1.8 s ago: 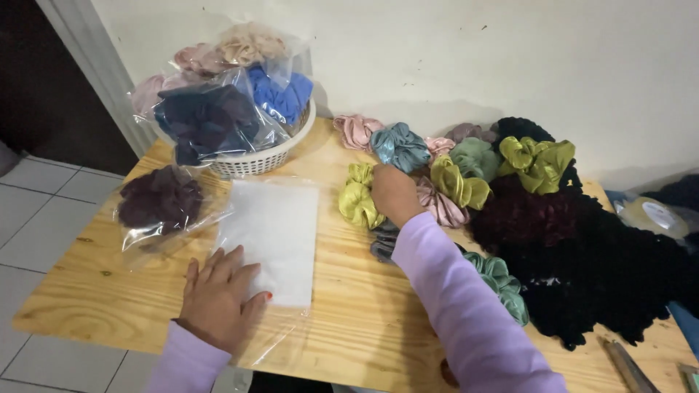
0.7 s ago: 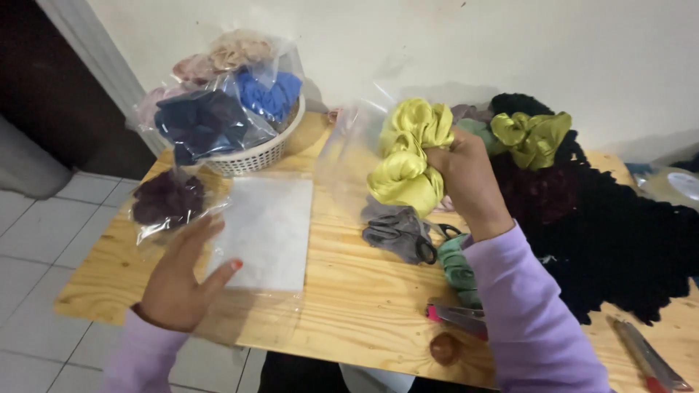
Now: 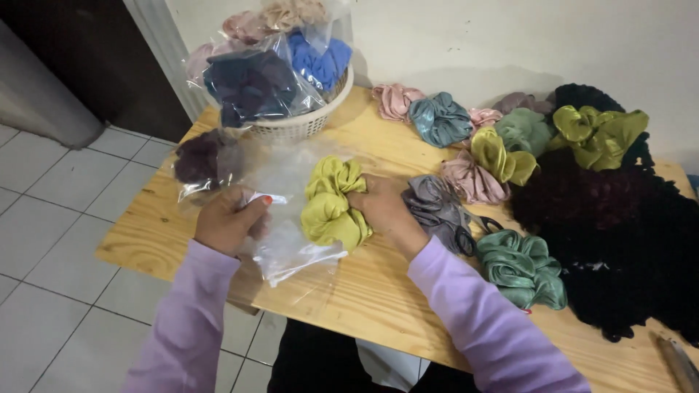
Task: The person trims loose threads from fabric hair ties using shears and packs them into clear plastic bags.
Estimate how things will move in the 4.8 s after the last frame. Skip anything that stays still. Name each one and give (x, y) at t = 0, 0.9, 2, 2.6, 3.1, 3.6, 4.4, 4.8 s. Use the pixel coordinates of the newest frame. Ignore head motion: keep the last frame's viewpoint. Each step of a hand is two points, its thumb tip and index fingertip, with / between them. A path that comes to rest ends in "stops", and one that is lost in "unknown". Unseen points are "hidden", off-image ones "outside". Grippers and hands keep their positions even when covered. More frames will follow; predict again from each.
lime-yellow satin scrunchie: (334, 204) (317, 228) (374, 161) (381, 161) (322, 206) (336, 198) (356, 172) (416, 239)
clear plastic bag: (299, 213) (299, 213) (299, 213) (292, 220) (222, 224) (160, 230) (149, 193) (310, 207)
clear plastic bag: (293, 213) (282, 216) (322, 130) (329, 125) (339, 201) (317, 203) (317, 203) hidden
left hand: (268, 199)/(265, 206) (282, 213)/(275, 201) (266, 242)/(257, 216) (245, 230)/(253, 218) (155, 252)/(169, 242) (98, 254)/(95, 258) (92, 219)/(81, 227) (235, 233)/(256, 215)
right hand: (345, 197)/(342, 186) (319, 224)/(323, 193) (365, 167)/(365, 147) (370, 150)/(384, 128) (341, 197)/(332, 171) (342, 192)/(333, 161) (366, 143)/(363, 137) (394, 178)/(387, 194)

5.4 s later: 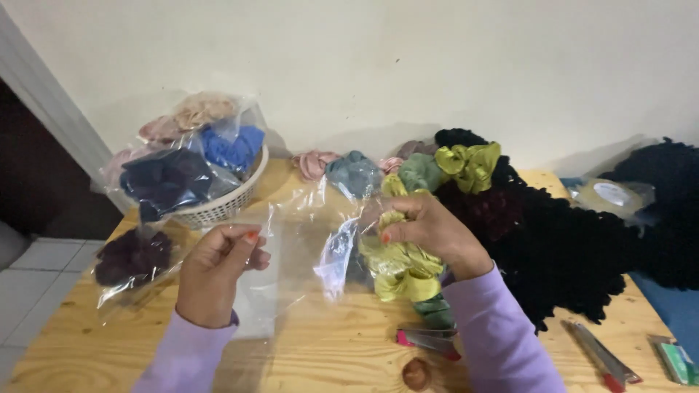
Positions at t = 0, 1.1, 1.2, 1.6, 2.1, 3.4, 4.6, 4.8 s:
lime-yellow satin scrunchie: (402, 265) (432, 236) (430, 240) (430, 253) (414, 255) (416, 263) (431, 186) (419, 183)
clear plastic bag: (317, 246) (371, 234) (370, 237) (373, 254) (362, 268) (362, 279) (360, 287) (360, 287)
left hand: (251, 236)/(257, 231) (381, 201)/(358, 174) (370, 204)/(362, 190) (362, 223)/(375, 200) (353, 229)/(351, 209) (349, 242)/(362, 246) (351, 247)/(359, 246) (354, 254)/(365, 255)
right hand: (372, 228)/(362, 217) (398, 211)/(400, 210) (393, 218)/(395, 217) (389, 230)/(402, 230) (373, 238)/(385, 234) (374, 243)/(374, 244) (452, 172)/(459, 154) (445, 192)/(413, 177)

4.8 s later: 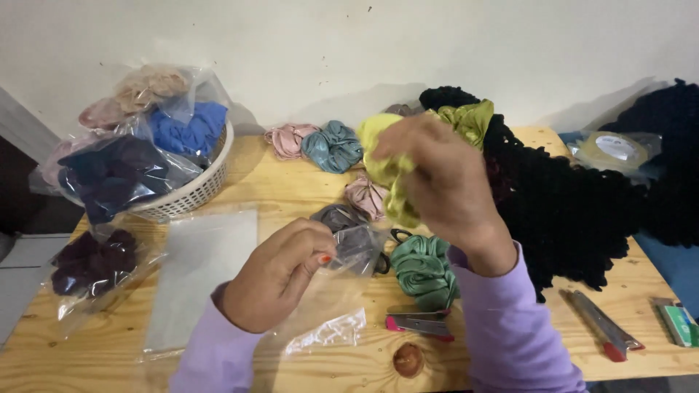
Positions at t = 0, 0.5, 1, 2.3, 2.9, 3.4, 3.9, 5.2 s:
lime-yellow satin scrunchie: (391, 164) (392, 255) (391, 226) (328, 252) (335, 285) (336, 270) (320, 282) (350, 205)
clear plastic bag: (328, 293) (330, 302) (326, 288) (321, 284) (332, 292) (331, 283) (327, 273) (353, 178)
left hand: (318, 255)/(334, 253) (309, 252)/(334, 250) (289, 244)/(307, 253) (307, 235)/(295, 246) (340, 304)/(335, 229) (327, 282)/(330, 238) (320, 263)/(312, 231) (289, 314)/(283, 276)
right hand: (424, 172)/(382, 158) (349, 257)/(344, 249) (364, 223)/(349, 194) (332, 239)/(310, 225) (326, 283)/(318, 277) (353, 250)/(325, 230) (343, 211)/(323, 200) (364, 157)/(378, 166)

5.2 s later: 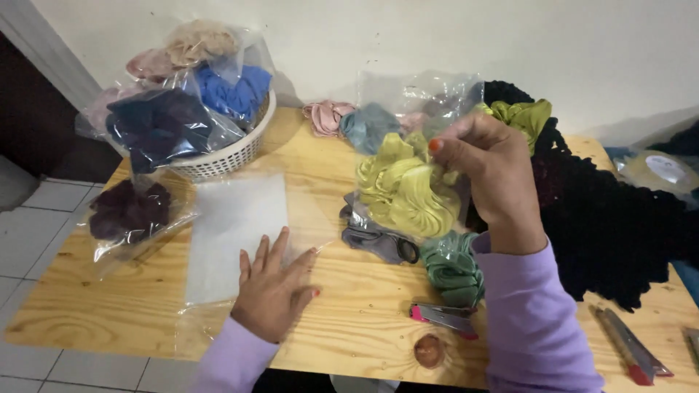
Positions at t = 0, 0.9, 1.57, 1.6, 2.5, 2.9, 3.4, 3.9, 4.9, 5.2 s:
lime-yellow satin scrunchie: (407, 189) (409, 196) (407, 204) (408, 205) (384, 210) (372, 225) (388, 234) (389, 242) (390, 256) (387, 261)
clear plastic bag: (415, 162) (415, 169) (409, 181) (410, 183) (380, 188) (373, 208) (392, 215) (391, 223) (393, 241) (390, 244)
clear plastic bag: (282, 224) (243, 255) (229, 242) stops
left hand: (315, 290)/(312, 252) (288, 363)/(278, 289) (258, 361)/(232, 272) (260, 356)/(234, 267) (344, 150)/(348, 148) (345, 169)/(346, 166) (356, 175)/(366, 175) (348, 179)/(352, 170) (369, 192)/(376, 184) (372, 195)/(380, 188)
right hand: (431, 141)/(445, 152) (427, 149)/(437, 156) (420, 157)/(428, 163) (421, 157)/(428, 162) (422, 169)/(425, 156) (415, 161)/(419, 152) (443, 171)/(442, 168) (443, 177)/(441, 166) (419, 194)/(426, 170) (426, 197)/(421, 187)

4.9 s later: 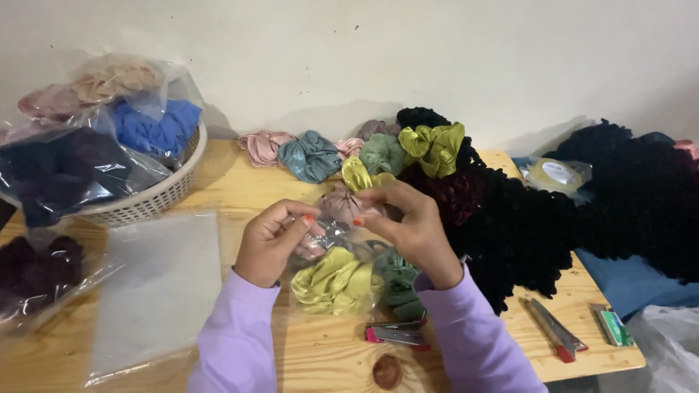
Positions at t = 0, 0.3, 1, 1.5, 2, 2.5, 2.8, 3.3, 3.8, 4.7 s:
lime-yellow satin scrunchie: (335, 282) (333, 286) (327, 293) stops
clear plastic bag: (336, 265) (334, 269) (330, 277) (331, 279) (329, 281) (329, 284) (329, 286) stops
left hand: (308, 219)/(315, 211) (311, 222)/(319, 214) (333, 229)/(338, 221) (333, 232)/(336, 225) (333, 233)/(336, 226) (334, 229)/(331, 219) (340, 237)/(338, 217) (333, 230)/(338, 222) (337, 230)/(335, 226) (338, 234)/(338, 230)
right hand: (356, 216)/(360, 193) (363, 219)/(358, 210) (352, 229)/(345, 220) (348, 230)/(344, 220) (347, 229)/(344, 214) (344, 227)/(344, 220) (345, 227)/(348, 224) (342, 229)/(343, 230) (347, 226)/(340, 221) (346, 228)/(344, 232)

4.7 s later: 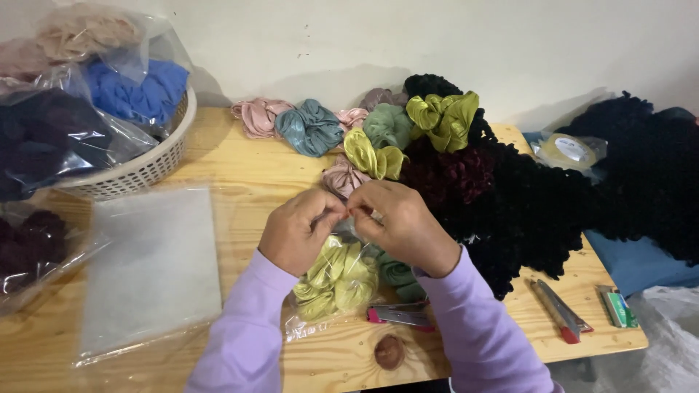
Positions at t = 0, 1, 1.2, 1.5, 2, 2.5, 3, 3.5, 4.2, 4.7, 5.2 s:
right hand: (351, 207)/(349, 212) (355, 204)/(349, 206) (355, 208)/(349, 208) (351, 209)/(351, 210) (349, 202)/(345, 206) (348, 202)/(346, 205) (344, 193)/(342, 195) (351, 207)/(352, 203) (356, 197)/(355, 195) (349, 205)/(351, 205) (357, 195)/(353, 193)

